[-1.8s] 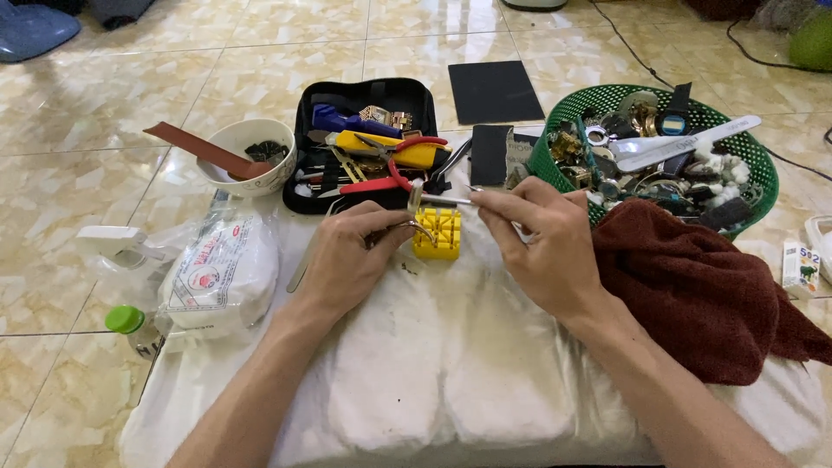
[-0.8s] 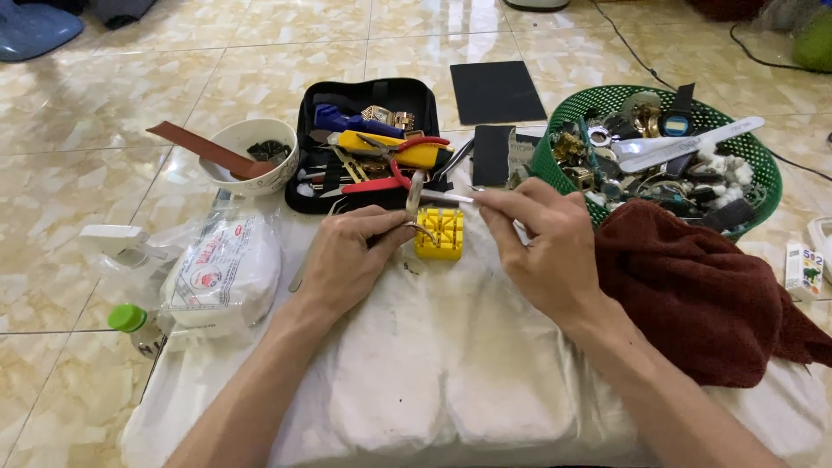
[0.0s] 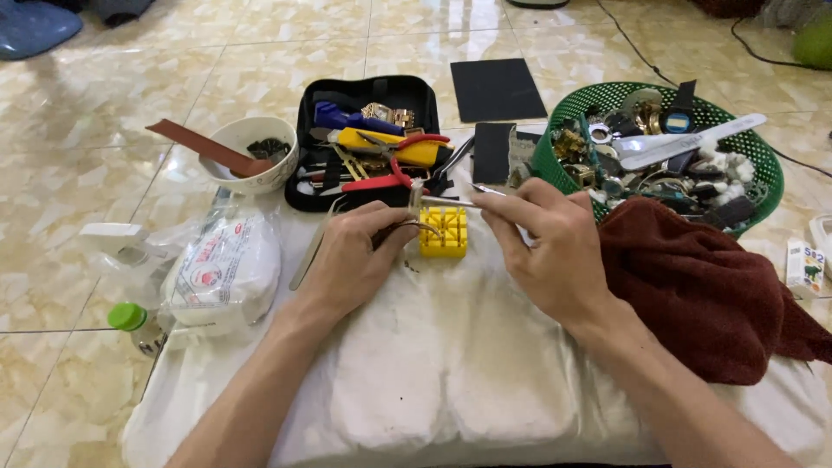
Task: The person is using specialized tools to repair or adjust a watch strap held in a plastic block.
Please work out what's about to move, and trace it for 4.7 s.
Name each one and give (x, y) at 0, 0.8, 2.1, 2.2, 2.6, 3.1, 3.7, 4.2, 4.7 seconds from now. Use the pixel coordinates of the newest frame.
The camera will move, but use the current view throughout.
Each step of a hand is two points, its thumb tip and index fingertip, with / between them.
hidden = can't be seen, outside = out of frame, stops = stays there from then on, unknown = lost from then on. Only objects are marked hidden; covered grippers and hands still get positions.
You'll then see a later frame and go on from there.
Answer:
small metal hammer: (458, 202) (450, 179) (440, 183) (440, 185) (438, 185) (441, 183) (473, 192) stops
metal watch strap: (411, 225) (412, 215) (414, 213) (417, 212) (421, 207) (424, 212) stops
left hand: (412, 223)/(419, 222) (404, 214)/(414, 216) (412, 215)/(416, 209) (412, 211)/(416, 205) (417, 212)/(422, 205) (419, 212)/(426, 206) stops
right hand: (481, 205)/(470, 203) (445, 216)/(442, 211) (445, 256)/(438, 205) (445, 256)/(436, 205) (457, 255)/(442, 202) (463, 250)/(439, 191) (507, 198)/(491, 194) (505, 207)/(489, 205) (505, 209)/(494, 203)

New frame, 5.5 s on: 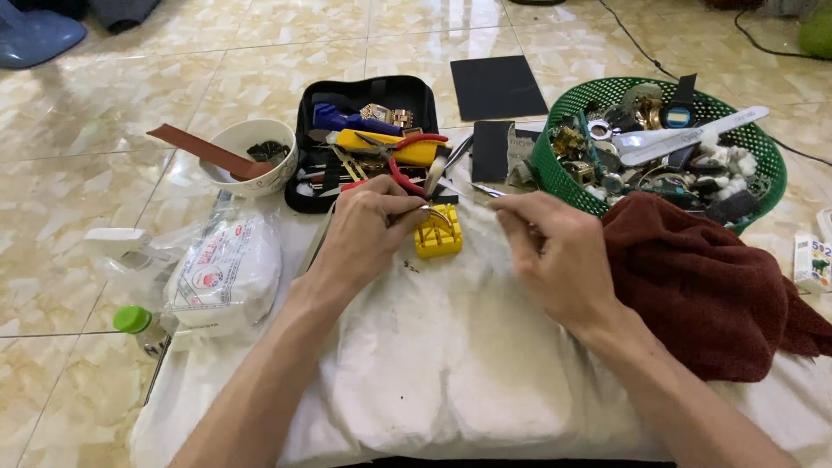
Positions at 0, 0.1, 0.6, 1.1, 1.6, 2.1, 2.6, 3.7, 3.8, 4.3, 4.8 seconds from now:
small metal hammer: (476, 196) (483, 182) (471, 203) (485, 180) (466, 212) (477, 197) (483, 186) (474, 205) (492, 176) (479, 196) (485, 187)
right hand: (501, 211)/(486, 204) (513, 197)/(499, 191) (500, 213)/(486, 209) (517, 196)/(503, 188) (499, 222)/(481, 216) (503, 209)/(492, 205) (511, 199)/(497, 193) (501, 216)/(486, 214) (519, 195)/(505, 190) (504, 214)/(490, 214) (507, 204)/(491, 198)

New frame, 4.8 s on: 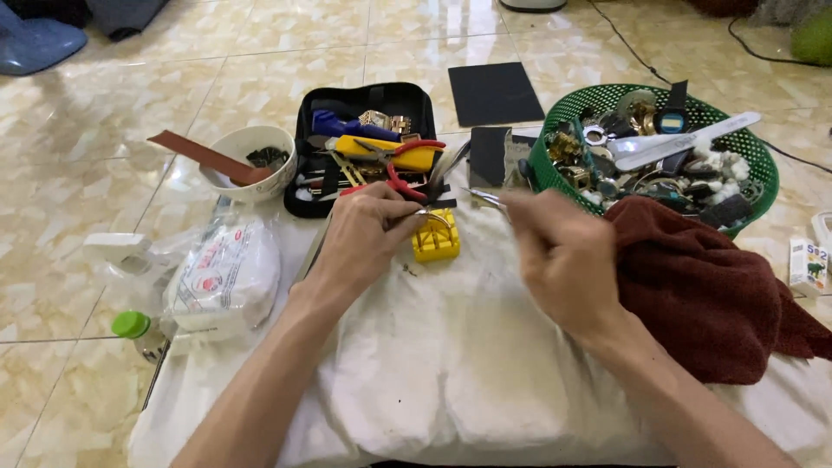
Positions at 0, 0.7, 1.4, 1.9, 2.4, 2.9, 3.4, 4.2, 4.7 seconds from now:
small metal hammer: (482, 190) (480, 189) (468, 212) (474, 196) (464, 216) (479, 185) (468, 216) (472, 211) (477, 195)
right hand: (504, 207)/(488, 201) (509, 208)/(492, 202) (496, 227)/(481, 223) (505, 213)/(488, 202) (490, 227)/(477, 220) (512, 205)/(494, 197) (496, 231)/(480, 231) (502, 226)/(484, 224) (504, 211)/(486, 205)

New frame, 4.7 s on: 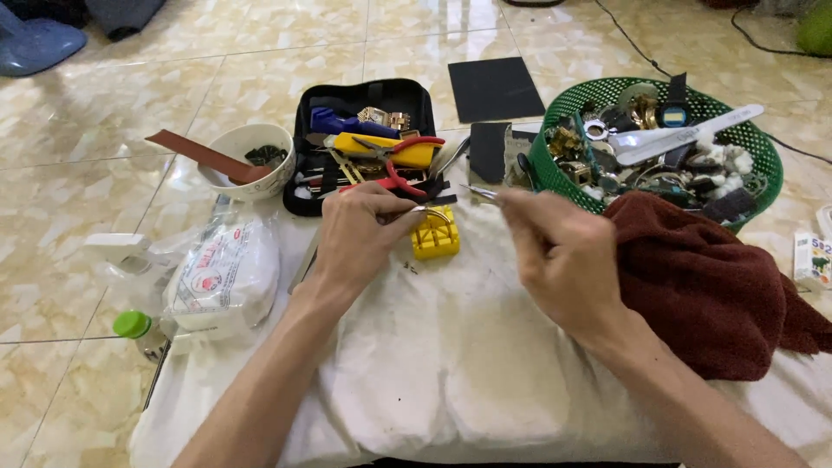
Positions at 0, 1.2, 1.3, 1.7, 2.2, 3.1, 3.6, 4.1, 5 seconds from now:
small metal hammer: (478, 189) (469, 212) (480, 191) (478, 193) (471, 201) (487, 196) (484, 191) (459, 170) (442, 178)
right hand: (506, 204)/(487, 199) (497, 223)/(479, 215) (509, 205)/(494, 196) (501, 212)/(489, 205) (497, 216)/(490, 222) (499, 210)/(499, 204) (503, 209)/(500, 204) (460, 190)/(459, 201) (433, 210)/(438, 210)

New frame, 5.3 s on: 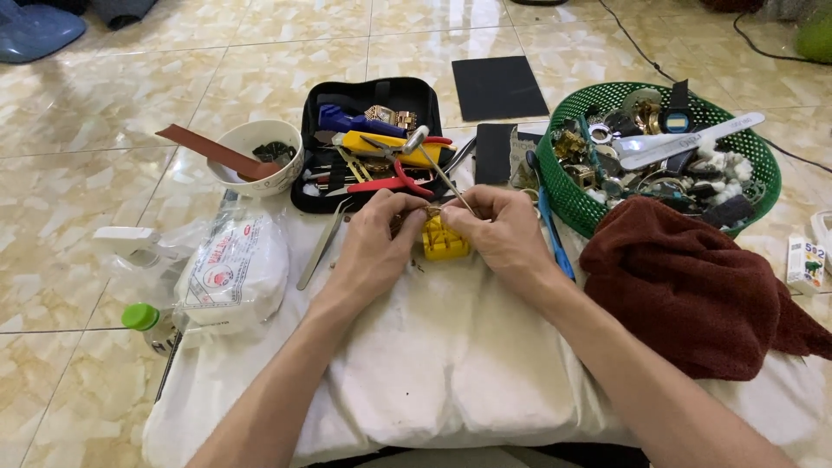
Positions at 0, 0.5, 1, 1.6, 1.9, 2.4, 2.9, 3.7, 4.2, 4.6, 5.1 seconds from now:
small metal hammer: (446, 179) (449, 175) (451, 178) (445, 181) (437, 189) (432, 200) (435, 191) (476, 206) stops
right hand: (443, 214)/(441, 214) (452, 203)/(446, 209) (452, 201)/(441, 204) (443, 205)/(442, 209) (437, 217)/(441, 216) (437, 225)/(444, 225) (440, 222)/(444, 218) (500, 217)/(495, 214) stops

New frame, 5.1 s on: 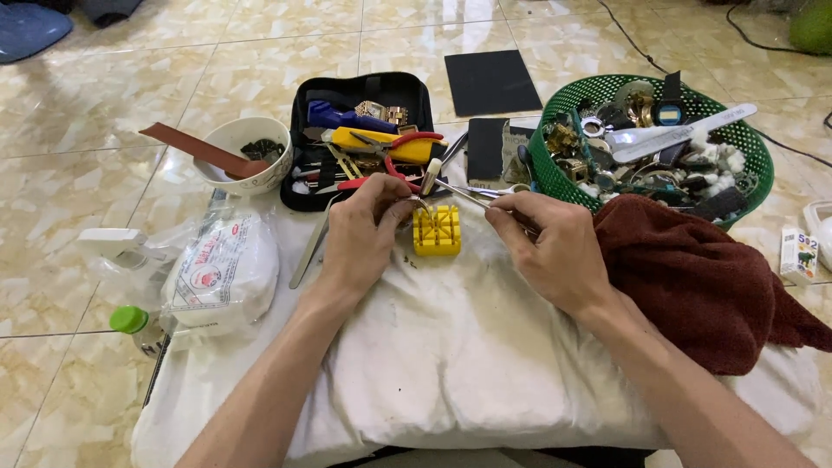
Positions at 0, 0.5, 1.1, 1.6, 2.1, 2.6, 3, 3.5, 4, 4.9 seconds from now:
right hand: (492, 209)/(487, 207) (457, 253)/(470, 233) (459, 247)/(458, 220) (477, 213)/(470, 206) (496, 199)/(486, 198) (494, 210)/(489, 210) (489, 219)/(480, 217) (501, 202)/(492, 197) (498, 212)/(487, 217) (487, 222)/(479, 220)

